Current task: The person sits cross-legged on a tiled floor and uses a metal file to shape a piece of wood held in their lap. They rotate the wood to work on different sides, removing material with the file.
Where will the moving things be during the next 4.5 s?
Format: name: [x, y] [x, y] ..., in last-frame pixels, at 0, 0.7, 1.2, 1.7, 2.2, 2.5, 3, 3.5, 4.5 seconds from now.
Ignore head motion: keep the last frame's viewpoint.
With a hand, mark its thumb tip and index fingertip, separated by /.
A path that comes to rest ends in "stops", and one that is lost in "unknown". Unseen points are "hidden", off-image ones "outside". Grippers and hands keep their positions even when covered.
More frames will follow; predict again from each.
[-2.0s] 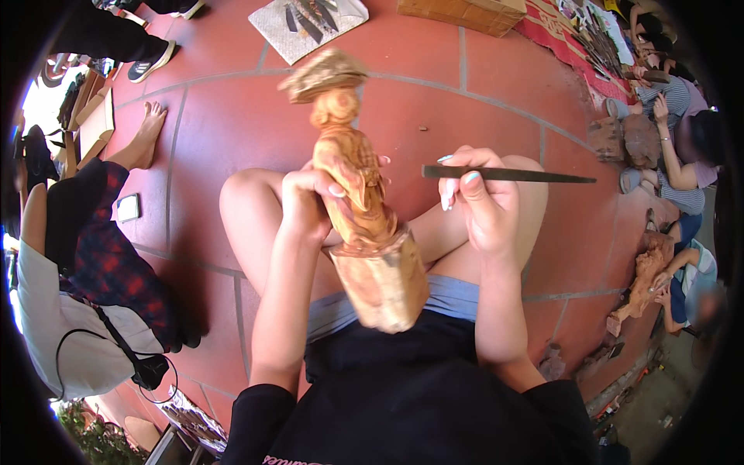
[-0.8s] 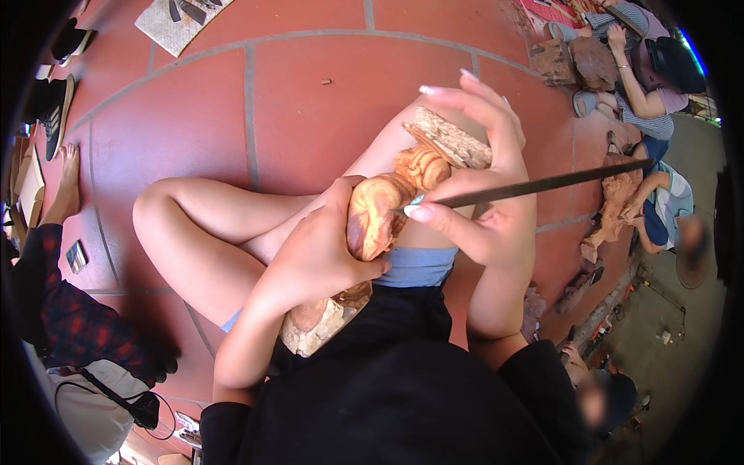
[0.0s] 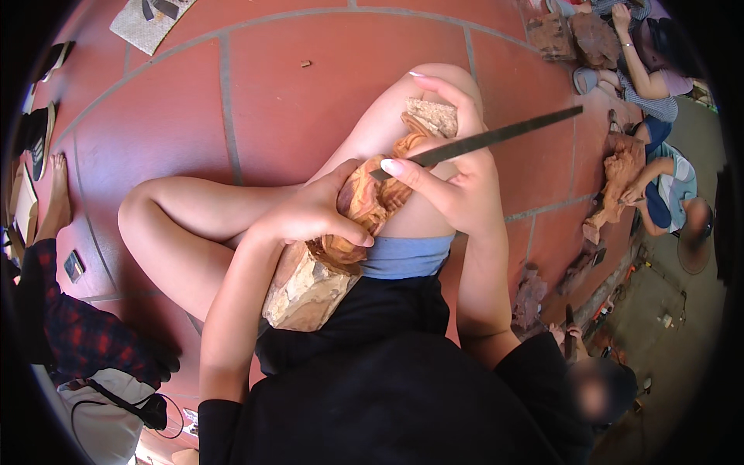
carved wooden figurine: [364, 209] [362, 207] [359, 200] [149, 136] [157, 251] [160, 287] [172, 291] [178, 301] [183, 292]
flat dark metal file: [479, 141] [476, 128] [490, 126] [419, 79] [196, 208] [181, 225] [186, 260] [202, 266] [231, 269]
left hand: [367, 242]/[373, 168] [367, 240]/[371, 169] [366, 237]/[371, 168] [228, 153]/[154, 114] [200, 250]/[163, 225] [203, 292]/[150, 245] [220, 295]/[158, 259] [219, 301]/[166, 271] [226, 299]/[163, 268]
right hand: [397, 167]/[407, 161] [399, 154]/[406, 153] [412, 139]/[416, 137] [342, 60]/[312, 54] [152, 236]/[153, 224] [152, 251]/[156, 247] [158, 299]/[167, 294] [179, 303]/[187, 299] [193, 305]/[195, 300]

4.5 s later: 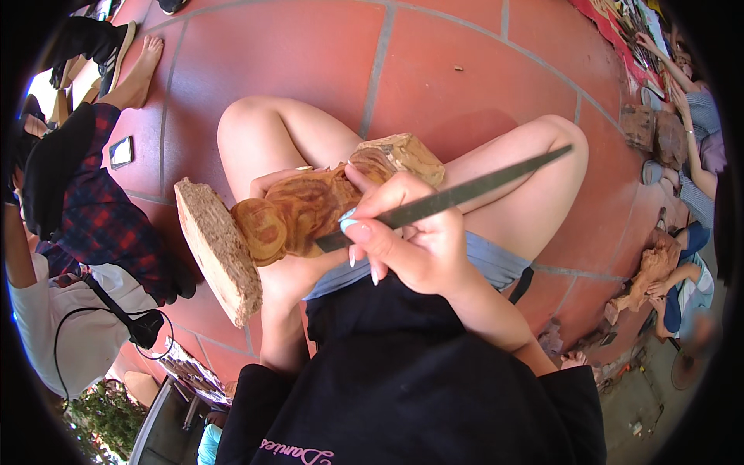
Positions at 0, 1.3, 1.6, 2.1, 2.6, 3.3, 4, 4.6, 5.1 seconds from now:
carved wooden figurine: [312, 209] [314, 208] [322, 197] [339, 155] [368, 133] [347, 138] [343, 136] [377, 127] [374, 127]
flat dark metal file: [445, 199] [481, 192] [508, 197] [529, 205] [553, 204] [528, 166] [521, 157] [538, 116] [530, 136]
left hand: [359, 236]/[300, 175] [375, 225]/[316, 167] [394, 217]/[360, 160] [423, 178]/[407, 146] [431, 181]/[405, 139] [418, 164]/[408, 136] [414, 169]/[388, 135] [421, 199]/[389, 131] [416, 210]/[389, 143]
right hand: [365, 219]/[371, 216] [400, 199]/[402, 203] [426, 194]/[430, 193] [468, 178]/[464, 174] [503, 171]/[484, 163] [480, 141]/[460, 144] [483, 139]/[459, 142] [480, 138]/[453, 149] [449, 161]/[452, 136]

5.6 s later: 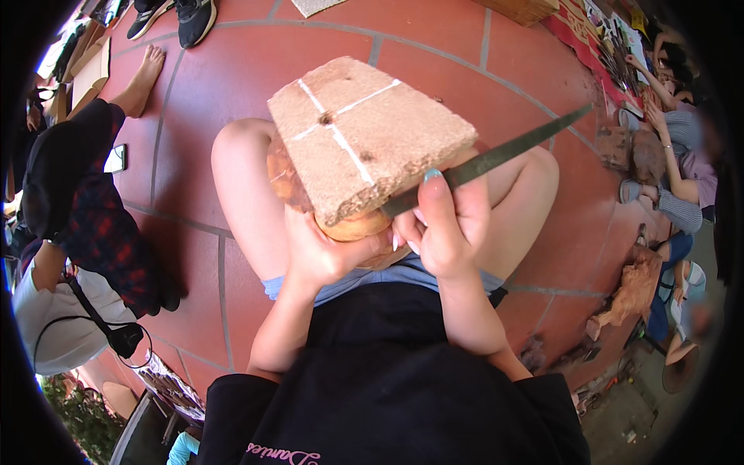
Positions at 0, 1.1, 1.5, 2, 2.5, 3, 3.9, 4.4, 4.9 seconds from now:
carved wooden figurine: [360, 160] [397, 171] [397, 170] [386, 164] [342, 179] [313, 174] [299, 169] [295, 173] [294, 180]
flat dark metal file: [488, 160] [528, 147] [523, 151] [500, 124] [463, 142] [456, 139] [448, 143] [443, 143] [438, 126]
left hand: [386, 232]/[365, 169] [410, 232]/[399, 175] [409, 232]/[396, 176] [399, 241]/[377, 176] [367, 261]/[361, 186] [353, 253]/[345, 158] [336, 254]/[339, 160] [324, 243]/[315, 151] [317, 245]/[308, 145]
right hand: [424, 183]/[421, 168] [460, 171]/[455, 148] [459, 173]/[460, 137] [438, 175]/[434, 151] [417, 182]/[408, 168] [391, 179]/[386, 168] [371, 195]/[368, 181] [372, 185]/[369, 176] [359, 178]/[355, 168]

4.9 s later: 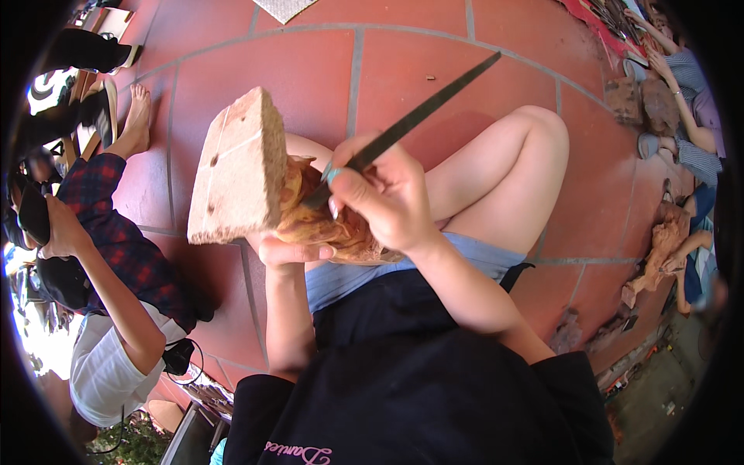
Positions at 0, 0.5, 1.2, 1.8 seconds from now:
carved wooden figurine: [291, 198] [292, 225] stops
flat dark metal file: [403, 127] [398, 143] [392, 151] [398, 166]
right hand: [335, 192]/[334, 182] [338, 197]/[334, 188] [324, 224]/[322, 214] [342, 222]/[341, 212]

